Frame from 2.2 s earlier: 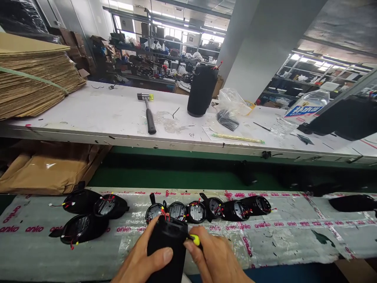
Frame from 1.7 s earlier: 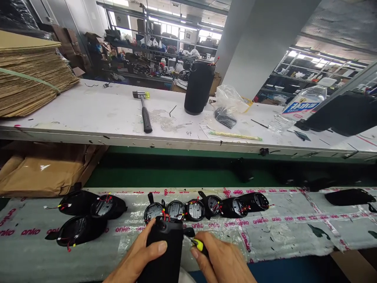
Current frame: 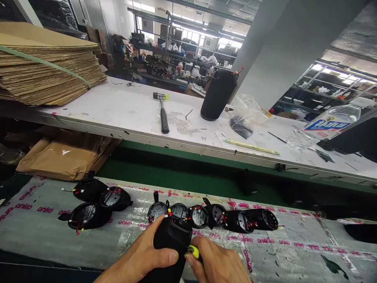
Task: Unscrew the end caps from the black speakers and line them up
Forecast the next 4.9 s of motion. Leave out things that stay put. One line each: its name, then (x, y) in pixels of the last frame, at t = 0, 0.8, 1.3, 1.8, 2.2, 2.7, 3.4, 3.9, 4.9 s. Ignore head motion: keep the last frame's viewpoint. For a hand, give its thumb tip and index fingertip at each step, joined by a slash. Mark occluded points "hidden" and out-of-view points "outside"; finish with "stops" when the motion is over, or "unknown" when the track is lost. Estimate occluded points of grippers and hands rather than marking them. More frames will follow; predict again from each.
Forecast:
yellow and black screwdriver: (194, 252) (193, 255) (193, 257) (189, 257) (199, 249) (192, 246) (210, 246) (199, 243) (192, 252)
left hand: (177, 255)/(184, 228) (175, 257)/(170, 216) (175, 258)/(170, 218) (177, 258)/(172, 224) (177, 246)/(180, 222) (180, 246)/(186, 224) (179, 250)/(187, 221) (161, 218)/(168, 212) (177, 255)/(175, 211)
right hand: (189, 251)/(193, 251) (189, 249)/(193, 252) (193, 255)/(197, 260) (191, 256)/(195, 261) (196, 247)/(197, 248) (190, 249)/(194, 250) (208, 248)/(200, 245) (191, 244)/(189, 238) (191, 254)/(195, 255)

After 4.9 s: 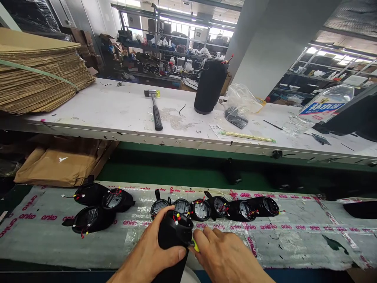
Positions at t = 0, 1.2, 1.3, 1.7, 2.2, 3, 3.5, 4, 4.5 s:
black cylindrical speaker: (174, 244) (172, 242) (169, 243) (159, 243) (158, 240) (157, 243) (157, 244) (158, 242) (156, 245)
yellow and black screwdriver: (195, 245) (190, 238) (206, 238) (217, 234) (191, 244) (178, 245) (174, 247) (174, 244) (170, 241)
left hand: (180, 249)/(175, 207) (180, 236)/(174, 207) (173, 225)/(172, 208) (157, 213)/(164, 214) (165, 236)/(162, 203) (167, 234)/(164, 211) (167, 237)/(160, 213) (167, 236)/(161, 213) (164, 236)/(164, 218)
right hand: (195, 247)/(198, 247) (186, 243)/(192, 243) (204, 239)/(199, 234) (212, 233)/(204, 229) (187, 246)/(185, 243) (179, 246)/(178, 240) (188, 252)/(181, 243) (188, 254)/(180, 241) (172, 245)/(174, 241)

